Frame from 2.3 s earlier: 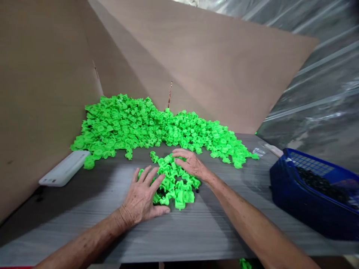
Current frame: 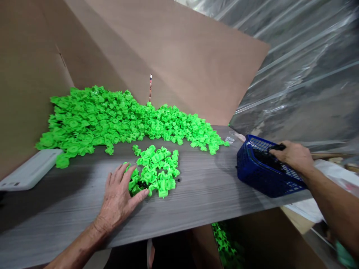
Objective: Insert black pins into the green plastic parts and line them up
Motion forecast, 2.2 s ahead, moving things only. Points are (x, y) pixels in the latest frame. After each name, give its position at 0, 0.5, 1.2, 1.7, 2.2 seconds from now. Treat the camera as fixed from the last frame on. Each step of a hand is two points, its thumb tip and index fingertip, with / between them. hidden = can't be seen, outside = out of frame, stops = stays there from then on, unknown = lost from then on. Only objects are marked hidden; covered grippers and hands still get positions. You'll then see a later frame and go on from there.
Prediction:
handful of black pins: (277, 149) (270, 154) (242, 133) (146, 164) (142, 171)
right hand: (269, 150)/(274, 149) (262, 154)/(268, 157) (230, 135)/(230, 131) (144, 169)/(139, 164) (150, 158)/(146, 157)

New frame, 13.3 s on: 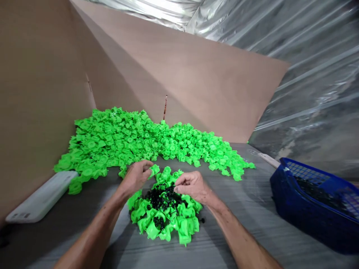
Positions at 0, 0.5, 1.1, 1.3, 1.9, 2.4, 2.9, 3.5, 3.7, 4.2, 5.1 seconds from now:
green plastic part: (154, 170) (168, 180) (169, 185) (170, 187) (177, 175) (180, 174) (175, 178) (166, 176) (166, 177) (176, 180) (174, 180)
small black pin: hidden (181, 177) (174, 186) (173, 187) hidden hidden hidden hidden hidden hidden hidden
small black pin: hidden hidden hidden hidden hidden hidden hidden hidden (179, 202) (179, 184) (175, 185)
left hand: (151, 171)/(153, 166) (169, 184)/(172, 179) (172, 187)/(176, 181) (178, 179)/(175, 183) (178, 175)/(178, 173) (177, 176)/(179, 172) (174, 170)/(171, 171) (170, 169)/(164, 164) (169, 173)/(160, 169) (176, 178)/(173, 175) (178, 173)/(173, 175)
right hand: (173, 190)/(176, 188) (180, 179)/(181, 177) (175, 186)/(172, 188) (175, 186)/(172, 189) (179, 184)/(178, 183) (181, 182)/(180, 187) (178, 182)/(176, 179) (180, 207)/(177, 216) (183, 201)/(180, 208) (181, 184)/(177, 187) (178, 186)/(175, 188)

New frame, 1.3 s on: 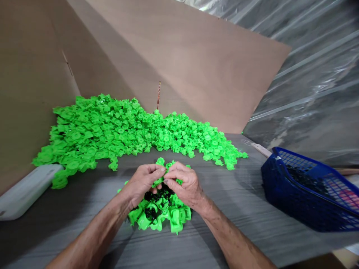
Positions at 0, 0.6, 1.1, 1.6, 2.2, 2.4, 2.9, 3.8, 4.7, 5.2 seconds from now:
green plastic part: (160, 179) (167, 167) (171, 165) (165, 170) (156, 168) (155, 169) (166, 172) (164, 172) (177, 168) (171, 171)
small black pin: hidden hidden hidden hidden hidden (170, 193) (171, 176) (167, 176) hidden hidden
left hand: (169, 171)/(167, 175) (169, 166)/(170, 164) (169, 167)/(170, 163) (165, 162)/(163, 162) (161, 161)/(156, 155) (160, 165)/(151, 161) (168, 170)/(164, 166) (169, 165)/(164, 167) (171, 167)/(168, 168) (166, 163)/(162, 163)
right hand: (167, 178)/(163, 181) (170, 176)/(169, 175) (172, 174)/(171, 179) (170, 174)/(168, 171) (173, 198)/(169, 207) (175, 193)/(171, 200) (173, 176)/(168, 180) (169, 178)/(166, 181) (172, 176)/(171, 183) (168, 176)/(169, 181)

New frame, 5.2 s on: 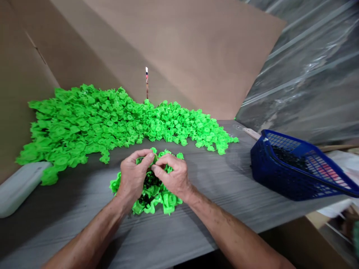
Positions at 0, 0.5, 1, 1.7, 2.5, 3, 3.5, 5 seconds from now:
green plastic part: (153, 158) (75, 203) (66, 209) (55, 215) stops
green plastic part: hidden (118, 182) (118, 182) (119, 181) (141, 159) (146, 169) (151, 167) (144, 169)
small black pin: hidden hidden hidden hidden (162, 172) (162, 164) (163, 157) (151, 169)
left hand: (154, 153)/(151, 153) (90, 191)/(86, 195) (79, 194)/(76, 199) (117, 185)/(119, 183) (144, 157)/(144, 153) (150, 159)/(151, 162) (153, 161)/(152, 164) (150, 162)/(152, 160)
right hand: (157, 165)/(158, 170) (140, 204)/(145, 201) (144, 198)/(147, 200) (155, 179)/(146, 182) (167, 173)/(162, 175) (164, 162)/(164, 161) (160, 160)/(160, 160) (155, 168)/(151, 172)

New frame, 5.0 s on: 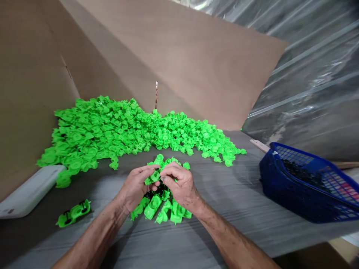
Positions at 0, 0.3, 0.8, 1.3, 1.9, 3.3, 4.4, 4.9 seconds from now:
small black pin: hidden hidden hidden hidden (159, 191) (163, 176) (160, 178) hidden
left hand: (160, 170)/(161, 168) (161, 169)/(161, 169) (161, 167)/(161, 168) (159, 164)/(158, 164) (151, 164)/(146, 161) (161, 173)/(161, 167) (159, 168)/(158, 167) (157, 169)/(157, 169)
right hand: (164, 175)/(160, 180) (162, 177)/(158, 182) (160, 179)/(160, 182) (160, 177)/(161, 180) (163, 192)/(160, 194) (166, 174)/(160, 179) (162, 178)/(162, 181) (162, 178)/(162, 187)

